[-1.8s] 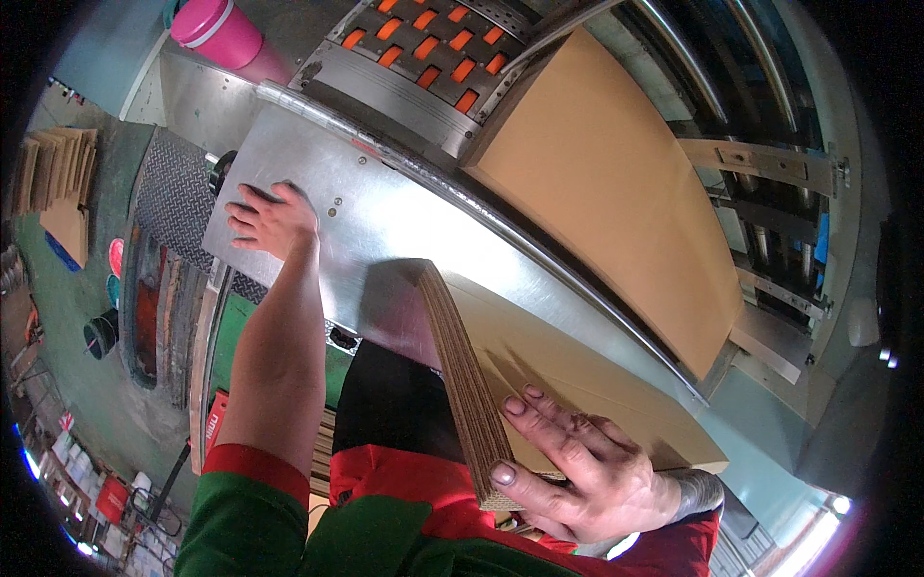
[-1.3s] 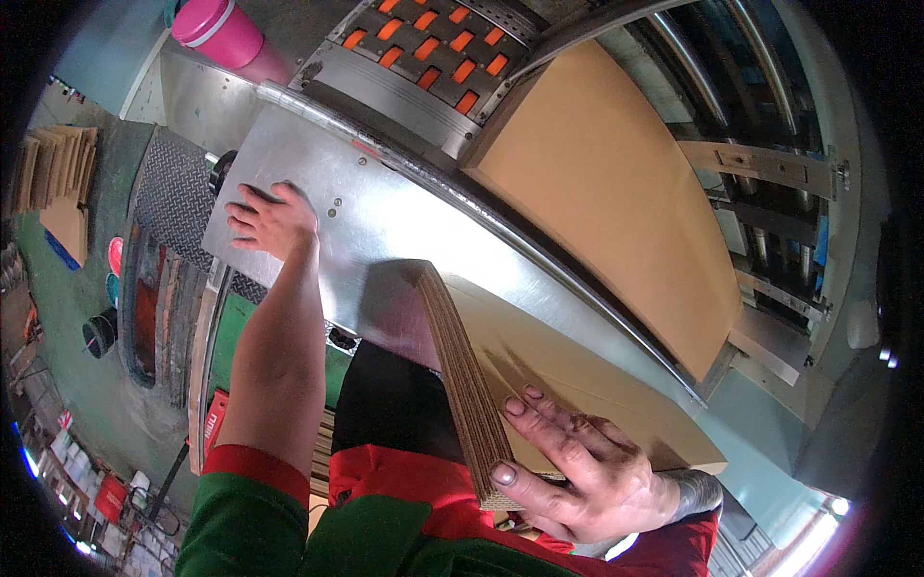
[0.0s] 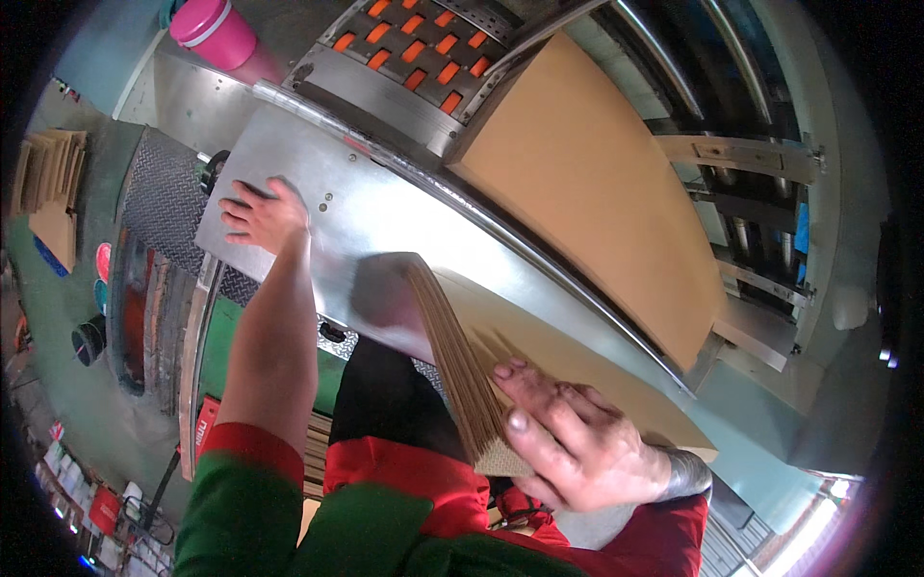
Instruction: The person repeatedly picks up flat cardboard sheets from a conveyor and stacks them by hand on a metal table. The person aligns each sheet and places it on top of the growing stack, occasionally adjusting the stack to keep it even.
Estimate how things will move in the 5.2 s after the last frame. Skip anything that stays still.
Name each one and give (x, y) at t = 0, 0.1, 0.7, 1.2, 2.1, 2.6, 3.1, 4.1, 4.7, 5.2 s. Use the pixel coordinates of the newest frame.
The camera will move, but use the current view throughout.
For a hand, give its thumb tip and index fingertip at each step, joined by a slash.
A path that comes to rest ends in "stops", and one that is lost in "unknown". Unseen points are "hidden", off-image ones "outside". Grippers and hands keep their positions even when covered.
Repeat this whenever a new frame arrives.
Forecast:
bundle of corrugated cardboard sheets: (541, 364) (541, 368) (595, 395) (613, 387) (637, 347) (637, 374) (601, 316) (611, 274) (627, 236) (630, 237)
left hand: (270, 180)/(231, 185) (272, 178)/(232, 184) (411, 289)/(424, 220) (402, 265)/(403, 237) (479, 477)/(419, 214) (377, 500)/(339, 362) (368, 248)/(361, 231) (377, 252)/(374, 249) (444, 129)/(433, 139) (481, 140)/(460, 140)
right hand: (520, 467)/(485, 415) (521, 468)/(494, 404) (521, 433)/(540, 363) (590, 434)/(633, 408) (647, 428)/(638, 421) (630, 402)/(636, 377) (600, 399)/(584, 377) (625, 367)/(603, 353) (647, 317)/(626, 318) (639, 313)/(628, 306)

